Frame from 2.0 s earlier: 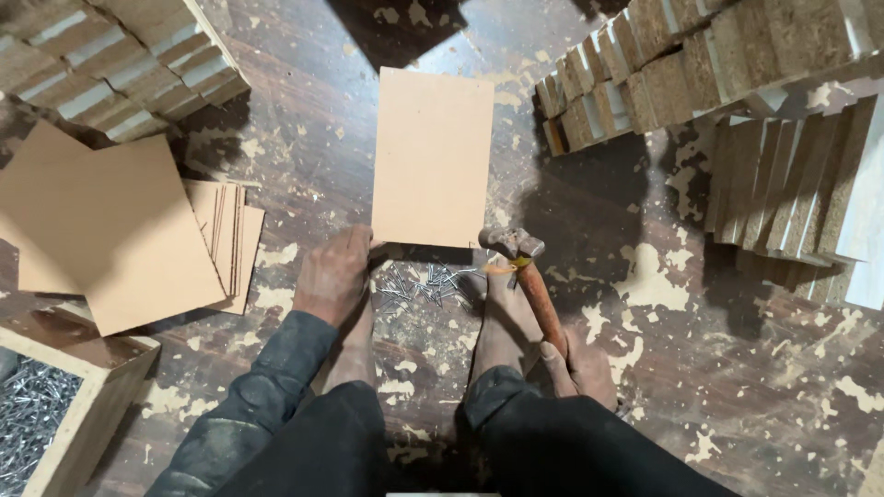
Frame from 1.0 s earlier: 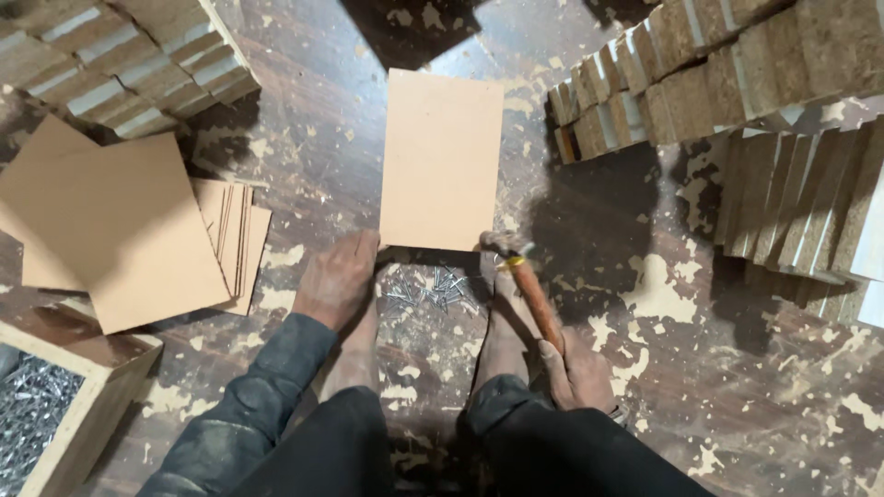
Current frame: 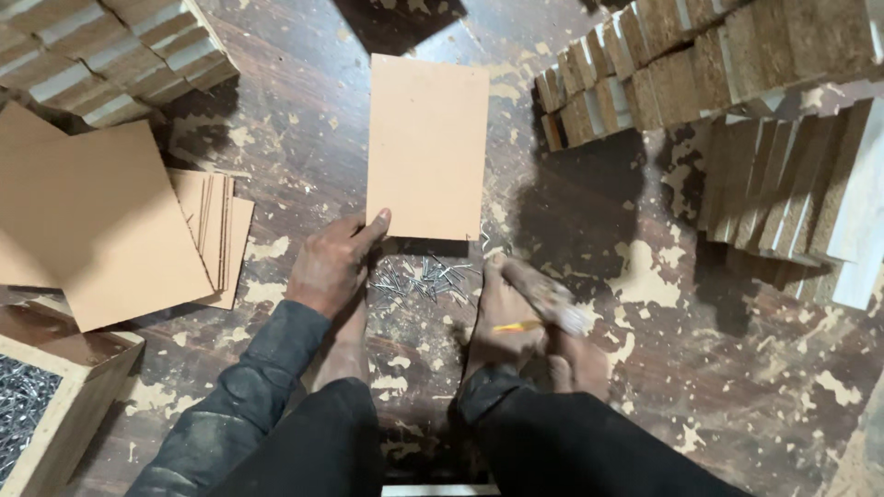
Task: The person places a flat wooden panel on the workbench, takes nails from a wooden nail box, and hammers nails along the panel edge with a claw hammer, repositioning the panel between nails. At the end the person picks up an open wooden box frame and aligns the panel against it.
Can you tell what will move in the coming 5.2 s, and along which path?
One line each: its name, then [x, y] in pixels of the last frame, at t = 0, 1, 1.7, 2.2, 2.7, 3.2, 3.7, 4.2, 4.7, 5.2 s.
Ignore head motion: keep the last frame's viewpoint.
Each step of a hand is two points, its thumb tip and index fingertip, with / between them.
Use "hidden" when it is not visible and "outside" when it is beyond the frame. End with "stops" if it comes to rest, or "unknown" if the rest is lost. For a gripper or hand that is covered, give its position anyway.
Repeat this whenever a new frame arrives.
hammer with wooden handle: [551, 318] [552, 236] [553, 262] [551, 262] [553, 265] [553, 267] [556, 271] [544, 295] [456, 261] [440, 266]
small steel nail: hidden hidden hidden hidden hidden [424, 291] [417, 275] [387, 236] stops
left hand: [365, 247]/[389, 215] [370, 245]/[387, 217] [370, 247]/[379, 220] [391, 288]/[413, 260] [405, 283]/[402, 276] [412, 293]/[421, 295] [410, 279]/[412, 269] [376, 241]/[378, 230] [371, 236]/[369, 227] [371, 236]/[370, 227]
right hand: [548, 346]/[545, 317] [559, 296]/[566, 309] [557, 309]/[579, 303] [555, 311]/[584, 295] [557, 313]/[580, 301] [558, 316]/[585, 297] [554, 320]/[574, 305] [550, 344]/[545, 334] [505, 314]/[509, 307] [492, 309]/[503, 303]

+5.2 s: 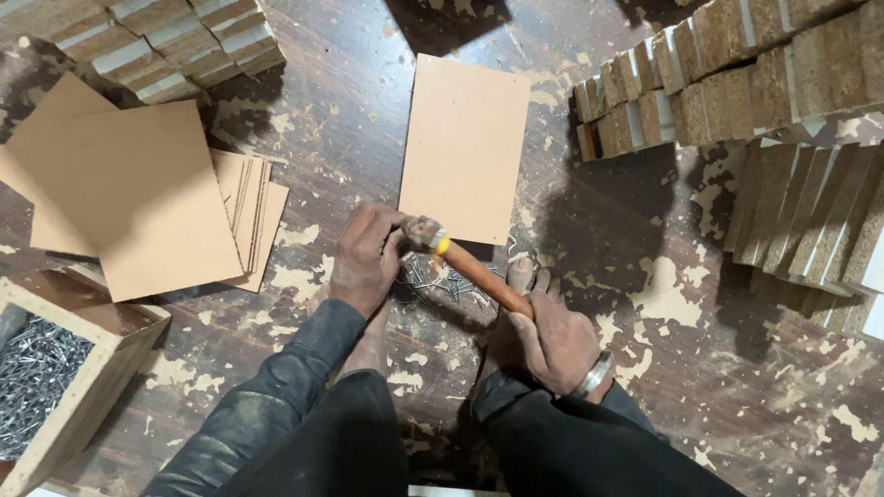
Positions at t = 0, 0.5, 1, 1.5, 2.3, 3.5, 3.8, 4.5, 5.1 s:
hammer with wooden handle: [467, 266] [504, 256] [473, 257] [488, 268] [506, 281] [594, 285] [591, 272] stops
tan wooden panel: [464, 149] [464, 149] [464, 150] [466, 149] [473, 147] [482, 140] [482, 140] [485, 146] [471, 140]
left hand: [401, 231]/[402, 222] [407, 231]/[406, 221] [395, 236]/[397, 210] [390, 239]/[395, 215] [399, 230]/[400, 208] [404, 197]/[405, 188] [435, 207]/[428, 199] [431, 206]/[424, 199] [409, 210]/[405, 203]
right hand: [516, 313]/[527, 308] [534, 307]/[530, 305] [524, 312]/[528, 304] [523, 313]/[524, 305] [530, 315]/[523, 305] [594, 330]/[574, 351] [571, 311]/[594, 317] [511, 230]/[515, 225] [496, 235]/[504, 229]

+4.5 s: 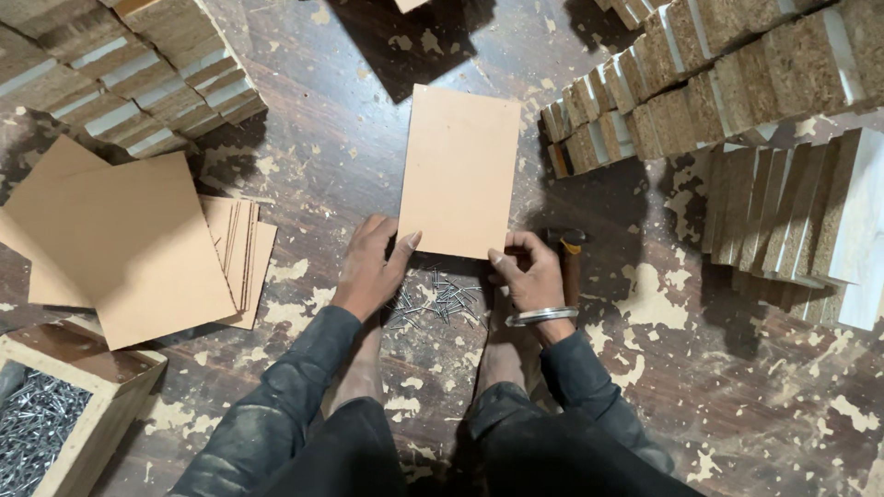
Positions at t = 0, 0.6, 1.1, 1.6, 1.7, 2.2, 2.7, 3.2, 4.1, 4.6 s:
tan wooden panel: [460, 173] [446, 169] [443, 177] [444, 179] [444, 178] [444, 179] [446, 183] [457, 194] [436, 198] [435, 198]
left hand: [414, 233]/[407, 227] [392, 238]/[389, 232] [394, 239]/[386, 235] [395, 240]/[386, 234] [396, 240]/[386, 234] [395, 241]/[386, 235] [393, 240]/[386, 236] [424, 273]/[360, 204] [375, 268]/[378, 194] [348, 260]/[330, 191]
right hand: [493, 250]/[497, 244] [478, 256]/[486, 249] [479, 254]/[486, 248] [480, 255]/[487, 248] [480, 255]/[487, 250] [479, 256]/[486, 250] [478, 261]/[481, 260] [457, 263]/[451, 264] [474, 271]/[471, 252] [483, 287]/[477, 280]

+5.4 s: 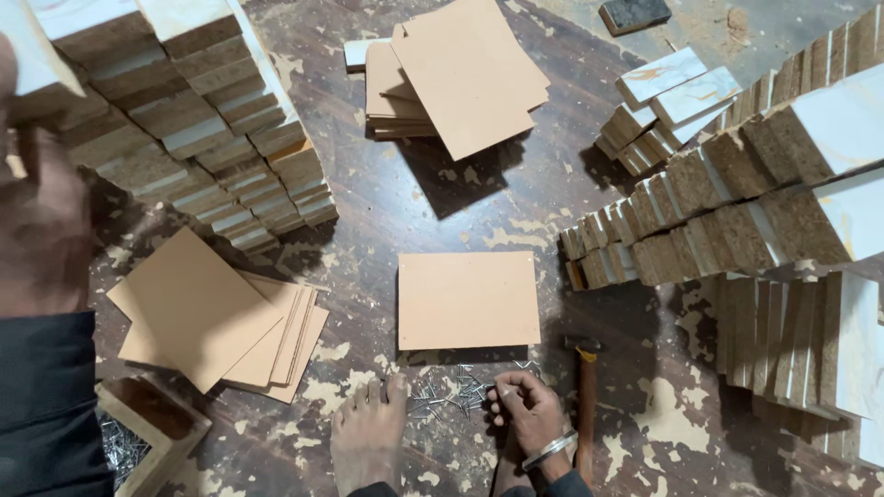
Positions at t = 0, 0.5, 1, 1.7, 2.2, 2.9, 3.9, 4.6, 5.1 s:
tan wooden panel: [467, 300] [467, 300] [468, 299] [467, 295] [474, 292] [476, 285] stops
laminated chipboard strip: [30, 69] [464, 387] [489, 360] [483, 357] [474, 351] [485, 343] [490, 336] [485, 336] [480, 337]
left hand: [378, 420]/[385, 381] [402, 395]/[411, 366] [420, 369]/[404, 318] [417, 356]/[422, 304] [414, 342]/[423, 301] [411, 338]/[417, 295] [427, 333]/[424, 292] stops
right hand: [502, 383]/[495, 378] [541, 394]/[527, 357] [529, 373]/[538, 348] [526, 368]/[541, 352] [520, 360]/[536, 345] [527, 358]/[535, 338] [540, 333]/[543, 318] [534, 325]/[543, 317] [538, 328]/[549, 328]

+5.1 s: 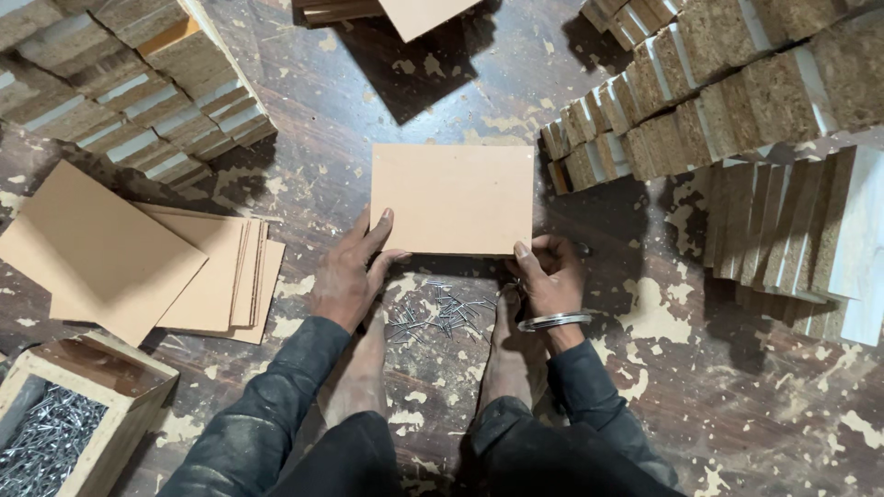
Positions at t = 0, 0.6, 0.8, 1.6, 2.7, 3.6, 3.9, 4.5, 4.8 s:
hammer with wooden handle: [575, 269] [575, 269] [575, 269] [575, 269] [575, 269] [576, 319] [580, 323] [580, 313] [550, 305]
small steel nail: hidden hidden hidden hidden hidden [443, 295] [459, 307] [495, 258] [491, 250]
left hand: [398, 259]/[392, 214] [399, 256]/[392, 210] [396, 254]/[395, 209] [375, 258]/[389, 215] [404, 291]/[382, 241] [445, 300]/[440, 300] [450, 307]/[454, 299] [488, 267]/[492, 251] [484, 259]/[482, 242]
right hand: [519, 240]/[530, 239] [513, 245]/[527, 232] [503, 257]/[521, 236] [504, 247]/[523, 240] [533, 274]/[558, 253] [569, 337]/[572, 348] [576, 342]/[555, 342] [574, 371]/[574, 385] [557, 367]/[567, 368]

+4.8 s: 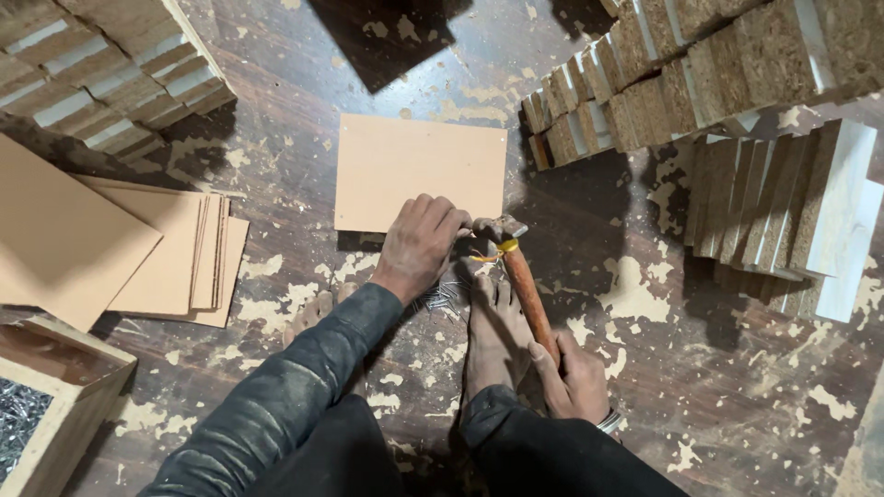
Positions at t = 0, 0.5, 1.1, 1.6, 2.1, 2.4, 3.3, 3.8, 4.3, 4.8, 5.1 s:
hammer with wooden handle: [524, 283] [533, 292] [564, 286] [539, 291] [520, 261] [535, 267] [494, 280] [475, 276] [430, 269] [404, 267] [393, 270]
small steel nail: hidden hidden hidden hidden hidden hidden [410, 283] [396, 259] [404, 231] stops
left hand: [461, 237]/[459, 219] [458, 234]/[457, 220] [450, 228]/[457, 221] [464, 250]/[457, 204] [474, 266]/[453, 190] [423, 313]/[414, 273] [396, 303]/[406, 278] [388, 267]/[401, 249] [396, 238]/[397, 224] [391, 231]/[395, 219] [394, 230]/[395, 221]
right hand: [534, 347]/[545, 349] [537, 342]/[544, 338] [544, 335]/[546, 331] [529, 337]/[532, 333] [532, 316]/[547, 318] [543, 333]/[551, 333] [532, 337]/[538, 335] [522, 332]/[527, 330] [502, 326]/[509, 318] [495, 322]/[504, 314] [498, 323]/[505, 303]

